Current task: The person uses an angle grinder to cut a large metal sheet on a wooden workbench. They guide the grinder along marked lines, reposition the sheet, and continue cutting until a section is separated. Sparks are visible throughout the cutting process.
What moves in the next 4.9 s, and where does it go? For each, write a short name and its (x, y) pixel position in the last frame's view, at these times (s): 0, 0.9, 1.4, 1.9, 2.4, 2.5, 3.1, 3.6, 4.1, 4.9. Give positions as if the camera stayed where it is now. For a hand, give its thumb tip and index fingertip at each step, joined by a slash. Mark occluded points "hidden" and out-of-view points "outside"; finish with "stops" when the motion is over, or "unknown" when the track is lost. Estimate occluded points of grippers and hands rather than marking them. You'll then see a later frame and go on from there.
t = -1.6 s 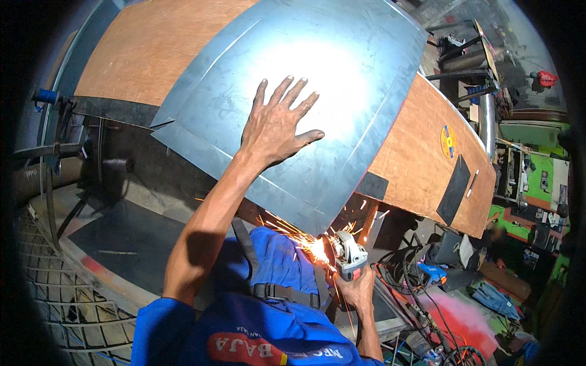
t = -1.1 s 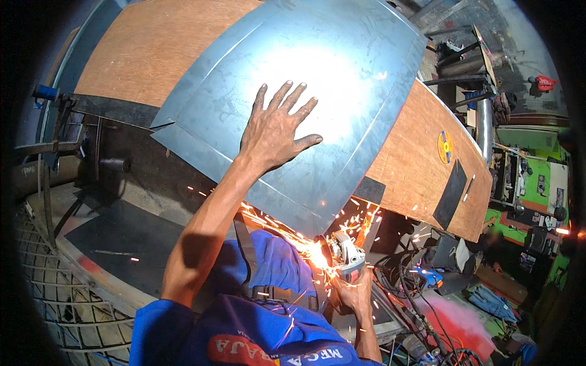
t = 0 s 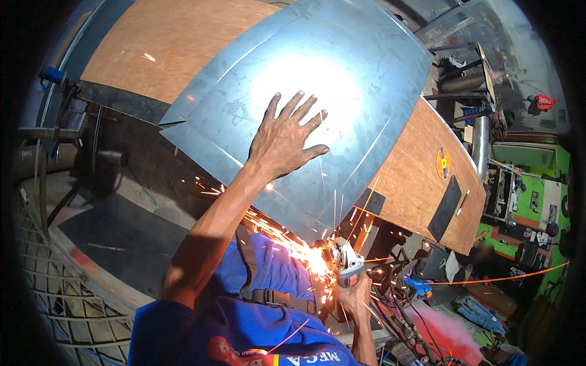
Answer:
angle grinder: (348, 263) (347, 256) (349, 256) (349, 256) (349, 254) (349, 254) (350, 251) (351, 249) stops

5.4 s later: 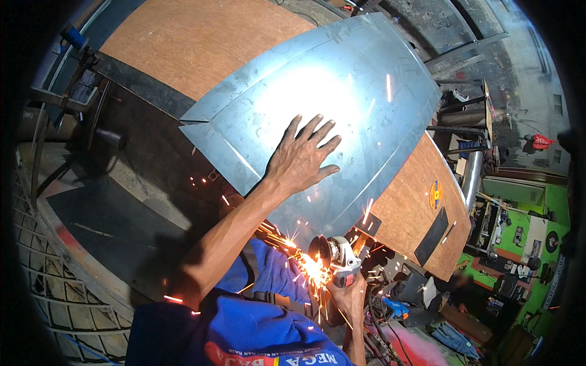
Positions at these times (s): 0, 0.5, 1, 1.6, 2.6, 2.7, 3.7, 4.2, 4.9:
angle grinder: (343, 261) (344, 260) (347, 267) (331, 283) (322, 286) (323, 286) (326, 281) stops
left hand: (337, 170)/(337, 140) (337, 170)/(337, 140) (337, 170)/(335, 139) (329, 181)/(331, 136) unknown
right hand: (329, 281)/(342, 273) (328, 281)/(344, 268) (329, 289)/(345, 279) (315, 299)/(329, 286) (309, 303)/(323, 290) (309, 303)/(323, 290) (309, 298)/(323, 291) (308, 299)/(322, 295) (310, 294)/(327, 288)

